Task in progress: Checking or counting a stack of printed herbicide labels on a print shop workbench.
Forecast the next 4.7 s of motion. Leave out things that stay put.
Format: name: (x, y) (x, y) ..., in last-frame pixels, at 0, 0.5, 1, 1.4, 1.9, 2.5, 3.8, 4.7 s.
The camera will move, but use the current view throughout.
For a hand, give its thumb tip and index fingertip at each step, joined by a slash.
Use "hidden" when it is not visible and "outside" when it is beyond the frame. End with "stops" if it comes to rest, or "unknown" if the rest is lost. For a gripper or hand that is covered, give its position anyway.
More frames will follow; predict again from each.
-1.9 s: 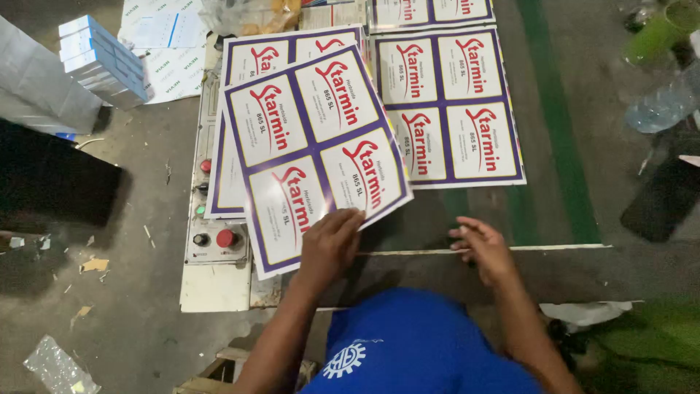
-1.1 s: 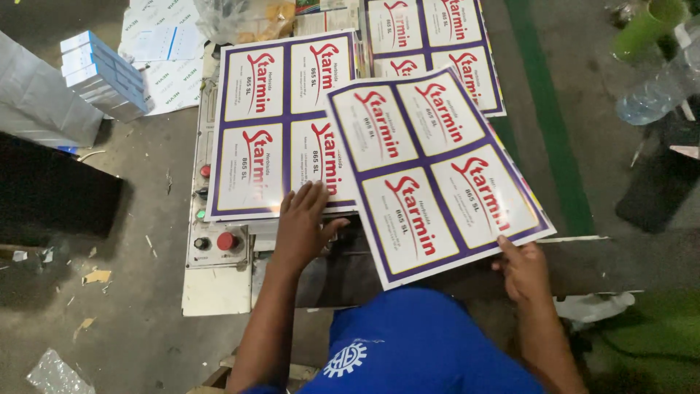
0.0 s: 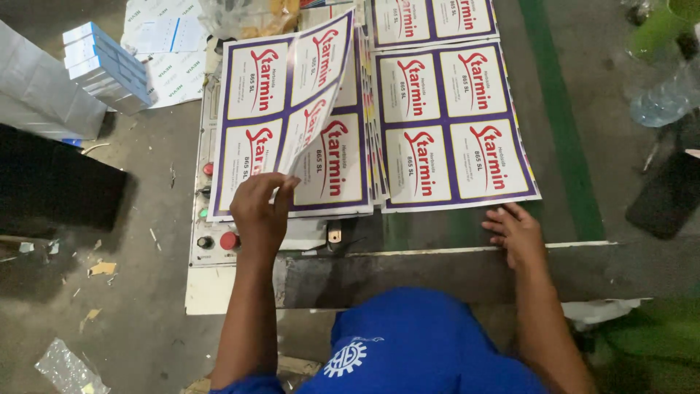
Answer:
Starmin label sheet: (454, 123) (443, 69) (443, 69) (443, 69) (443, 69) hidden hidden hidden
Starmin label sheet: (284, 115) (335, 160) (410, 165) (478, 172) (456, 144) (442, 95) (442, 95) hidden
Starmin label sheet: (331, 153) (331, 153) (331, 153) (291, 117) (291, 121) (332, 154) (465, 168) (437, 45)
Starmin label sheet: hidden hidden hidden hidden (335, 170) (335, 170) (294, 118) (350, 159)
left hand: (297, 182)/(288, 184) (414, 241)/(412, 228) (355, 210)/(344, 192) (331, 205)/(330, 199) (302, 178)/(299, 176) (408, 235)/(406, 225) (310, 189)/(307, 188) (425, 243)/(421, 233)
right hand: (502, 211)/(502, 203) (429, 232)/(419, 223) (500, 231)/(496, 227) (547, 251)/(544, 243) (515, 216)/(512, 213) (436, 240)/(427, 224) (528, 247)/(526, 239) (437, 236)/(428, 225)

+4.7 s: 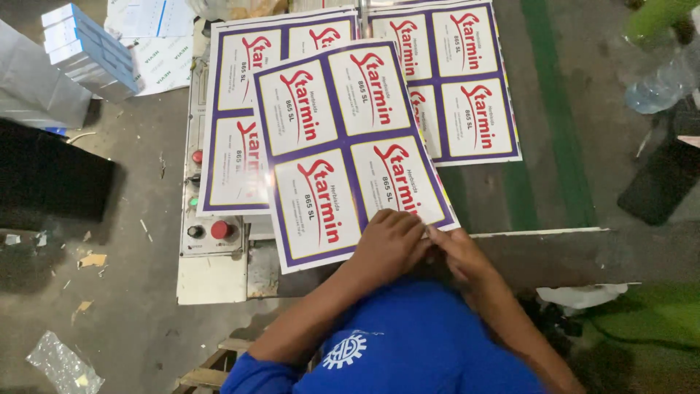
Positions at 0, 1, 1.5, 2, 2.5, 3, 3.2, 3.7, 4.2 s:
Starmin label sheet: (349, 151) (468, 169) (458, 139) (443, 39) (443, 39) (443, 39) (443, 39) (443, 39) hidden
Starmin label sheet: (249, 96) (287, 108) (287, 108) (309, 124) (366, 157) (471, 163) (475, 162) (457, 135) outside
Starmin label sheet: hidden hidden (275, 103) (275, 103) (275, 103) (275, 103) (294, 106) (290, 109) (312, 121)
left hand: (422, 236)/(418, 226) (319, 192)/(316, 189) (279, 161)/(276, 162) (368, 205)/(365, 205) (383, 223)/(381, 211) (329, 207)/(323, 192) (319, 194)/(316, 191) (291, 172)/(288, 169) (368, 211)/(367, 200)
right hand: (433, 230)/(423, 218) (538, 249)/(535, 244) (508, 216)/(506, 213) (461, 225)/(458, 212) (456, 221)/(451, 215) (539, 240)/(536, 236) (540, 248)/(537, 244) (507, 211)/(504, 208) (459, 225)/(456, 213)

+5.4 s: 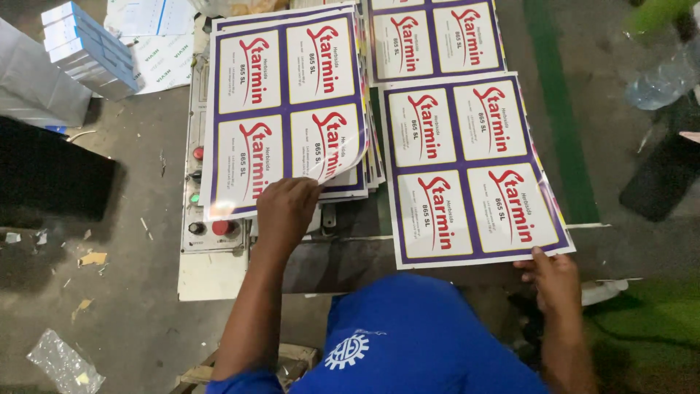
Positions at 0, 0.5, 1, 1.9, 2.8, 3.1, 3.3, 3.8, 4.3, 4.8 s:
Starmin label sheet: (471, 167) (457, 134) outside outside outside outside outside outside hidden hidden
Starmin label sheet: (288, 112) (280, 118) (267, 116) (422, 159) (439, 124) (445, 80) stops
Starmin label sheet: hidden hidden (320, 164) (320, 164) (276, 116) (272, 117) (273, 124) (340, 118) (444, 154) (466, 138)
Starmin label sheet: hidden hidden hidden hidden hidden hidden hidden (246, 142) (246, 142) (292, 110)
left hand: (319, 188)/(314, 187) (317, 192)/(312, 190) (264, 161)/(263, 160) (368, 220)/(360, 201) (298, 182)/(295, 182) (284, 172)/(275, 177) (264, 160)/(267, 166) (396, 212)/(396, 199) (371, 219)/(359, 196) (319, 202)/(315, 196)
right hand: (535, 250)/(533, 243) (507, 204)/(505, 200) (493, 210)/(495, 199) (501, 219)/(497, 217) (492, 191)/(489, 187) (498, 204)/(501, 193) (491, 211)/(491, 198) (417, 213)/(409, 204) (502, 221)/(499, 215) (503, 221)/(499, 217)

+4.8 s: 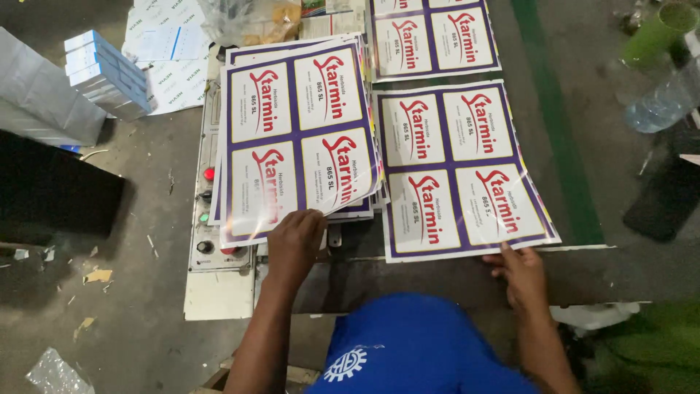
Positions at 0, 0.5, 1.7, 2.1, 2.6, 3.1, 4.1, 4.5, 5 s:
Starmin label sheet: (459, 167) (429, 27) (429, 27) (429, 27) (429, 27) (429, 27) hidden hidden hidden
Starmin label sheet: (299, 137) (287, 145) (473, 177) (456, 171) (440, 33) stops
Starmin label sheet: hidden (338, 171) (292, 134) (291, 139) (305, 163) (373, 181) (472, 192) (459, 159) (435, 32)
Starmin label sheet: hidden hidden hidden hidden (263, 67) (263, 67) (296, 133) (292, 133) (334, 186)
left hand: (323, 222)/(319, 217) (271, 201)/(267, 195) (334, 226)/(330, 213) (319, 213)/(315, 208) (345, 230)/(343, 223) (419, 259)/(414, 238) (321, 208)/(317, 210) (313, 207)/(309, 205) (409, 254)/(407, 245)
right hand: (505, 243)/(501, 239) (488, 212)/(484, 204) (528, 259)/(526, 252) (505, 245)/(502, 239) (484, 241)/(478, 231) (451, 238)/(446, 235) (532, 266)/(527, 261) (507, 227)/(504, 222) (438, 254)/(432, 240)

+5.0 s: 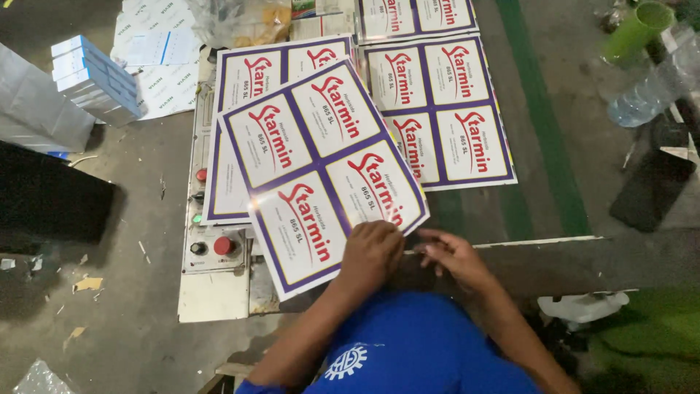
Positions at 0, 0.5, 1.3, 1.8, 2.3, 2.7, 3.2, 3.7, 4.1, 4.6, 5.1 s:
Starmin label sheet: (322, 173) (383, 176) (457, 182) (438, 136) (408, 31) (408, 31) (408, 31) (408, 31) (408, 31) (408, 31) hidden
Starmin label sheet: (252, 88) (252, 88) (282, 125) (290, 141) (341, 174) (395, 177) (465, 180) (445, 157) (418, 112) stops
Starmin label sheet: hidden hidden hidden hidden (256, 118) (256, 118) (286, 125) (286, 127) (274, 136) (342, 180) (450, 174)
left hand: (401, 245)/(398, 236) (352, 222)/(349, 208) (308, 197)/(306, 193) (326, 212)/(320, 213) (420, 260)/(415, 245) (343, 217)/(335, 201) (322, 214)/(320, 213) (300, 187)/(289, 190) (343, 217)/(337, 220) (415, 259)/(412, 247) (335, 221)/(328, 200)
right hand: (430, 246)/(424, 233) (473, 236)/(468, 235) (521, 260)/(518, 254) (500, 217)/(497, 213) (423, 250)/(415, 244) (488, 239)/(484, 234) (538, 260)/(535, 255) (506, 230)/(503, 226) (489, 235)/(485, 226) (435, 239)/(428, 237) (519, 250)/(515, 245)

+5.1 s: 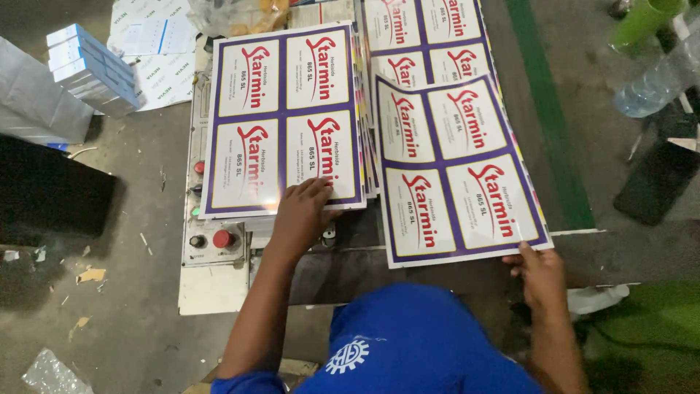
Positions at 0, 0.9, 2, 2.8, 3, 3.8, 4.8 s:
Starmin label sheet: (457, 167) (449, 144) (413, 42) (413, 42) (413, 42) (413, 42) hidden
Starmin label sheet: (284, 116) (277, 115) (422, 172) (450, 166) (446, 149) (432, 93) (432, 93)
Starmin label sheet: hidden (323, 154) (323, 154) (289, 130) (288, 129) (358, 171) (466, 180)
Starmin label sheet: hidden hidden hidden hidden hidden (247, 106) (283, 117)
left hand: (337, 213)/(330, 191) (283, 170)/(279, 169) (336, 222)/(324, 192) (318, 198)/(315, 195) (320, 200)/(317, 198) (417, 256)/(415, 237) (316, 189)/(313, 189)
right hand: (522, 244)/(518, 240) (519, 227)/(516, 222) (511, 235)/(507, 230) (523, 246)/(520, 239) (515, 219)/(513, 215) (442, 236)/(434, 232) (540, 257)/(536, 253)

